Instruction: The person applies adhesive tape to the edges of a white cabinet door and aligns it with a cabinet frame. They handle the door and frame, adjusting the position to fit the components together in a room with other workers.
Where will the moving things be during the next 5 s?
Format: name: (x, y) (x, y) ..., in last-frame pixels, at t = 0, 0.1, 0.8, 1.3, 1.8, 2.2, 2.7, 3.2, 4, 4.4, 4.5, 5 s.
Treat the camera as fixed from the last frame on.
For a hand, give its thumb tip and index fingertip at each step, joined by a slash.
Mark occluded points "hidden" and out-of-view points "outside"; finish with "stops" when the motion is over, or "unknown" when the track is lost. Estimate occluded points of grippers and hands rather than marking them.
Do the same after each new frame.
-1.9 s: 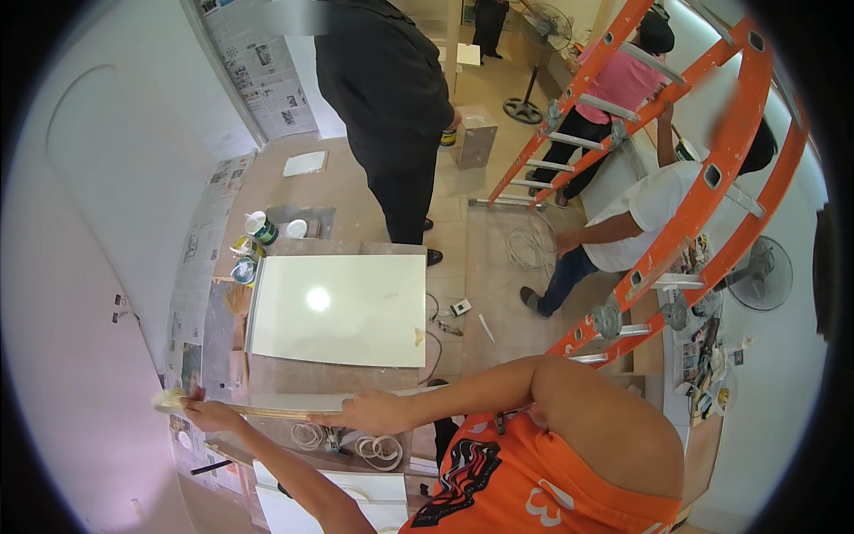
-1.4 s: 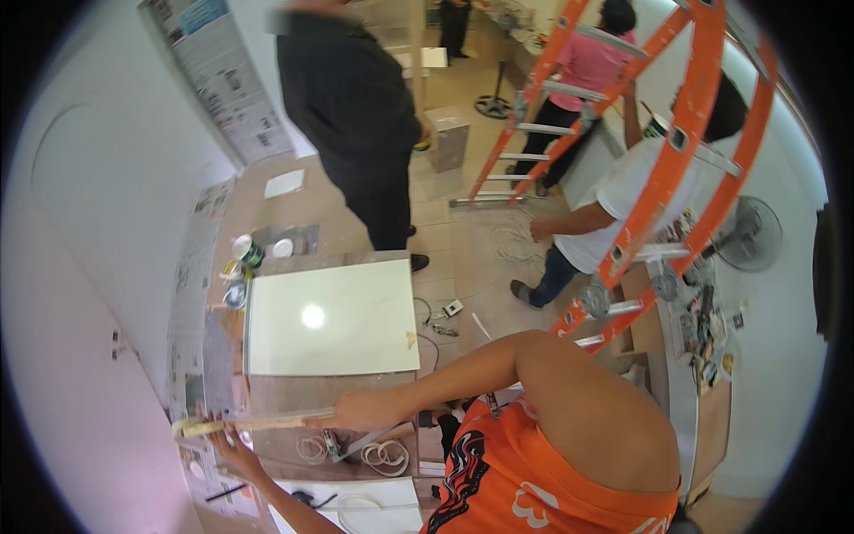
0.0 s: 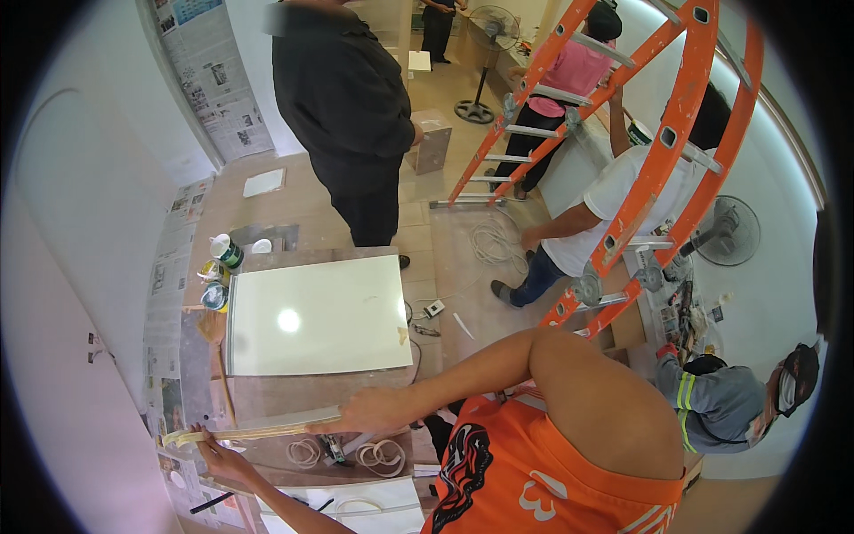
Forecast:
white cabinet door with bare plywood edge: (294, 425) (294, 424) (290, 421) (297, 419) (357, 413) (363, 410) (365, 407) (389, 403) (378, 400) (414, 404) (430, 433) outside
curled cream edge banding strip: (184, 437) (184, 435) (179, 428) (181, 430) (213, 422) (234, 428) (263, 434) (277, 459) (277, 459) (277, 459) (277, 459) hidden
left hand: (204, 434)/(200, 427) (203, 433)/(200, 426) (200, 426)/(192, 419) (188, 426)/(193, 420) (165, 416)/(154, 421) (171, 449)/(174, 444) (300, 428)/(293, 432) (337, 443)/(329, 431) (359, 440)/(338, 434) (387, 446)/(375, 435) (369, 461)/(357, 446) outside
right hand: (355, 424)/(311, 426) (356, 423)/(312, 425) (349, 419)/(305, 418) (358, 418)/(312, 415) (370, 399)/(319, 393) (364, 388)/(310, 386) (358, 393)/(310, 373) (352, 404)/(326, 383) (347, 398)/(327, 380) (369, 394)/(344, 359) (393, 410)/(356, 378) (410, 503)/(335, 476)

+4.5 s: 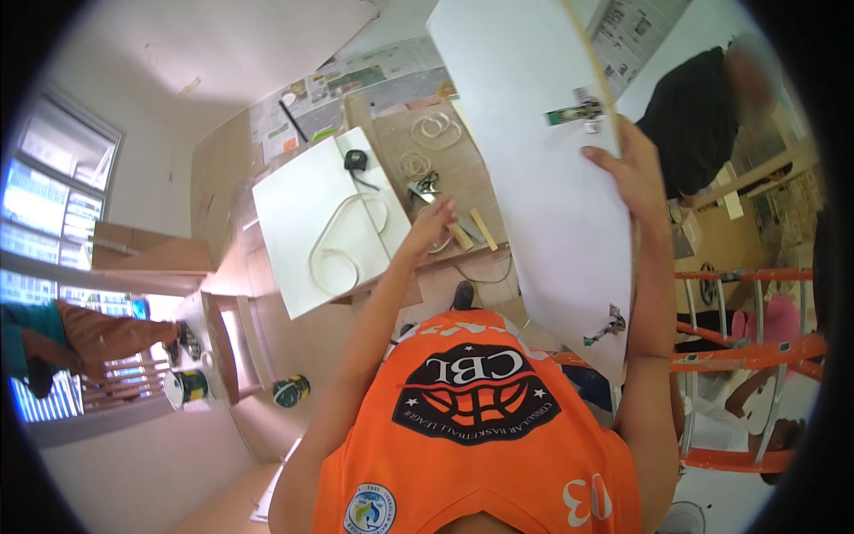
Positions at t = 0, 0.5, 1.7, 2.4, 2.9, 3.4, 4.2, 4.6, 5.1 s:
white cabinet door with bare plywood edge: (554, 200) (477, 130) (254, 522) (302, 470) (383, 444) (340, 459) (304, 482) (309, 487) (328, 515)
left hand: (449, 204)/(450, 200) (308, 105)/(304, 100) outside (390, 509)/(371, 505) (423, 506)/(412, 499) (403, 530)/(391, 526) (332, 510)/(333, 493) (331, 509)/(331, 489) (469, 411)/(468, 413)
right hand: (585, 150)/(595, 124) (615, 97)/(631, 56) (179, 334)/(164, 329) (278, 385)/(270, 392) (344, 393)/(337, 392) (333, 399)/(328, 403) (283, 429)/(264, 443) (277, 455)/(274, 454) (300, 487)/(298, 486)

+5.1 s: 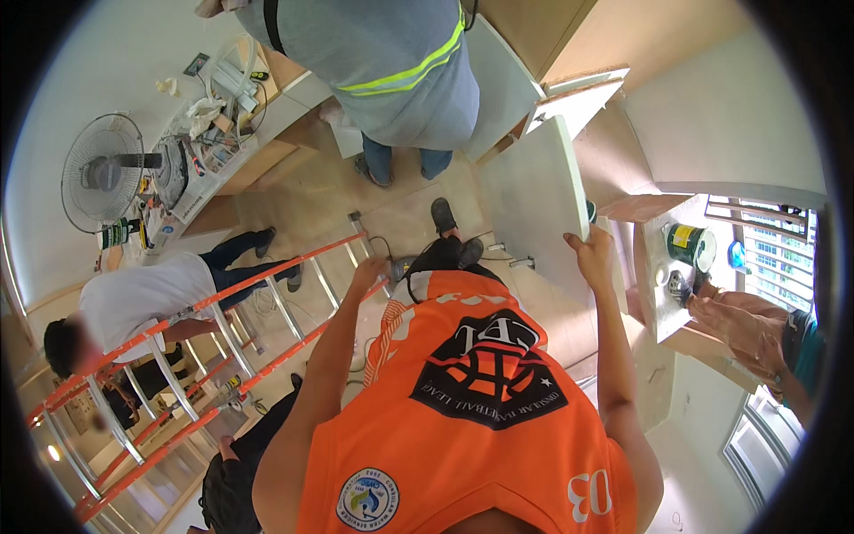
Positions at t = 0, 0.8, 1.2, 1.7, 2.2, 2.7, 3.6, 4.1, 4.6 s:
white cabinet door with bare plywood edge: (536, 200) (506, 123) (483, 103) (468, 94) (470, 92) (475, 85) (485, 88) stops
white cabinet door with white edging: (582, 107) (582, 107) (582, 107) (582, 107) (582, 107) (582, 107) (582, 107) (585, 111) (597, 127)
left hand: (384, 266)/(386, 259) (375, 313)/(380, 309) (397, 332)/(403, 328) (469, 366)/(469, 360) (474, 360)/(476, 354) (463, 349)/(466, 343) (459, 348)/(461, 343) (452, 334)/(456, 332) (455, 333)/(463, 330)
right hand: (570, 236)/(573, 228) (523, 137)/(532, 134) (495, 111)/(505, 109) (479, 96)/(485, 92) (480, 92)/(486, 90) (501, 87)/(503, 77) (559, 127)/(554, 107) (563, 125)/(555, 110) (578, 139)/(571, 132)

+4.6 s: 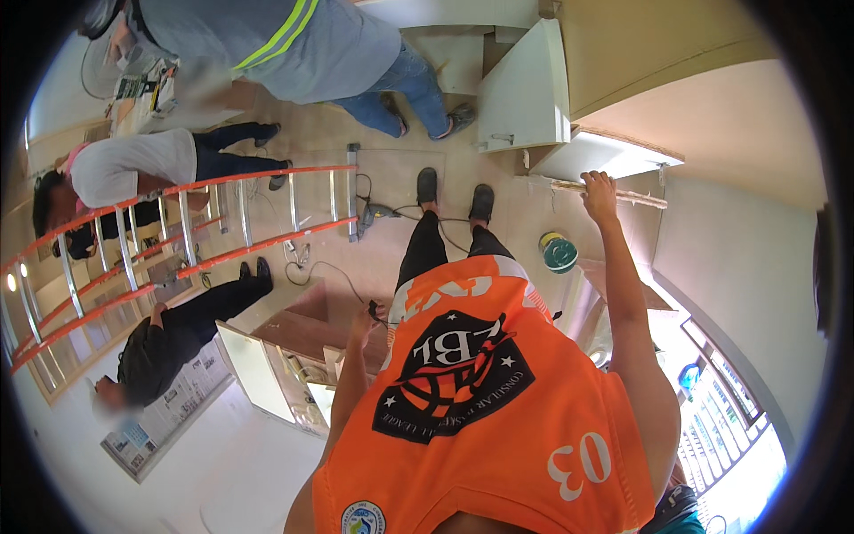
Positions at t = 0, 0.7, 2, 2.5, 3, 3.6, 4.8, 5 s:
white cabinet door with white edging: (611, 194) (564, 199) (297, 310) (236, 326) (229, 358) (241, 389) (255, 399) (253, 396)
left hand: (371, 305)/(381, 304) (394, 294)/(396, 286) (294, 256)/(292, 243) (206, 349)/(204, 343) (205, 392)/(201, 398) (233, 409)/(230, 414) (269, 422)/(264, 425) (267, 420)/(263, 425)
right hand: (585, 192)/(583, 181) (603, 205)/(603, 200) (232, 376)/(241, 350) (106, 197)/(92, 129) (177, 195)/(174, 163) (206, 290)/(201, 268) (248, 346)/(244, 343) (250, 345)/(246, 343)

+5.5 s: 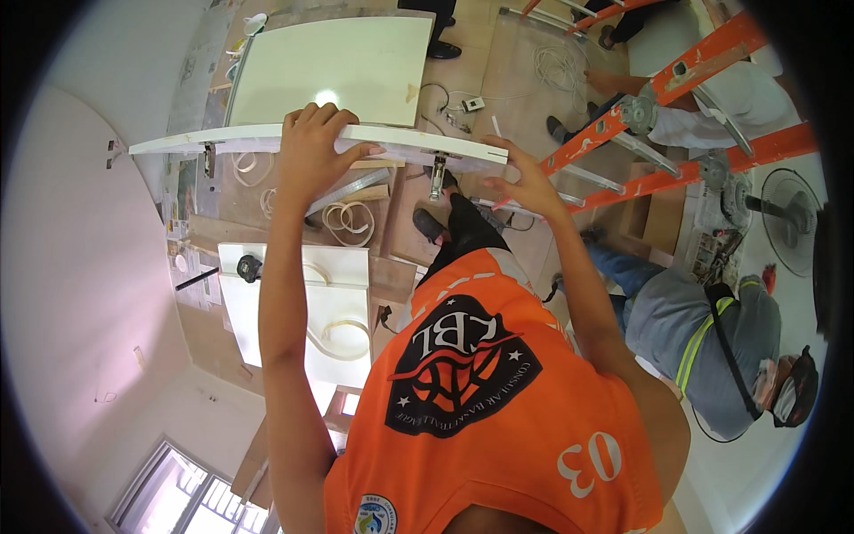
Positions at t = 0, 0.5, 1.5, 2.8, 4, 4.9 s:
white cabinet door with white edging: (334, 138) (322, 150) (307, 146) (310, 144) (302, 144) (297, 148)
left hand: (370, 152)/(354, 123) (366, 163)/(349, 143) (375, 161)/(352, 146) (379, 157)/(354, 143) (386, 154)/(359, 137) (384, 156)/(362, 139)
right hand: (485, 175)/(485, 145) (497, 174)/(502, 173) (504, 165)/(506, 174) (507, 173)/(509, 174) (517, 168)/(519, 166) (501, 167)/(526, 174)

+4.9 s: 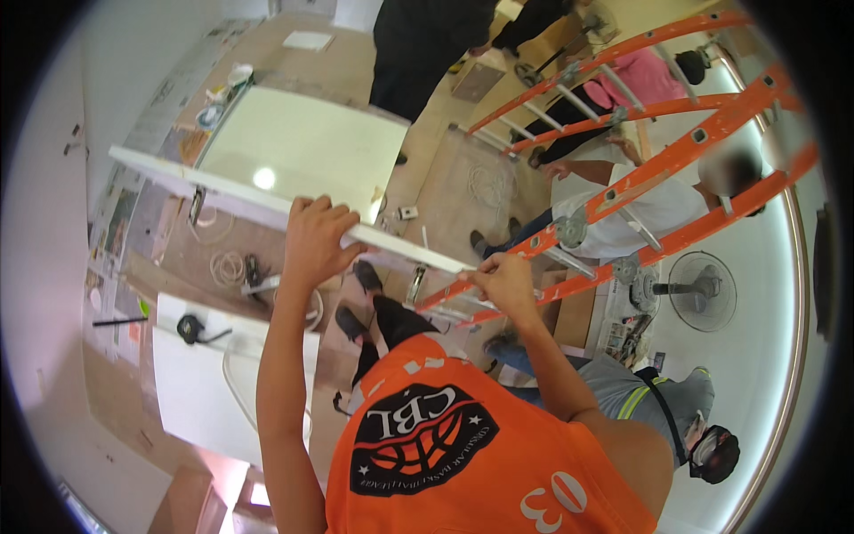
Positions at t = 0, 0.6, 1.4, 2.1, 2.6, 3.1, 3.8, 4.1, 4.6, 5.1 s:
white cabinet door with white edging: (287, 218) (276, 211) (274, 207) (276, 208) (297, 215) (297, 214) (318, 218) (312, 223) (309, 227) (319, 228)
left hand: (369, 247)/(353, 228) (374, 245)/(354, 225) (378, 247)/(355, 226) (388, 244)/(371, 218) (413, 258)/(407, 238) (417, 254)/(408, 232) (461, 270)/(454, 254) (465, 269)/(459, 251) (467, 259)/(459, 248) (464, 258)/(458, 257)
right hand: (464, 272)/(480, 279) (463, 262)/(477, 268) (462, 265)/(476, 276) (467, 259)/(474, 271) (472, 259)/(480, 275) (468, 255)/(482, 277) (476, 249)/(491, 265) (473, 248)/(494, 264) (477, 257)/(484, 251) (456, 262)/(448, 253)

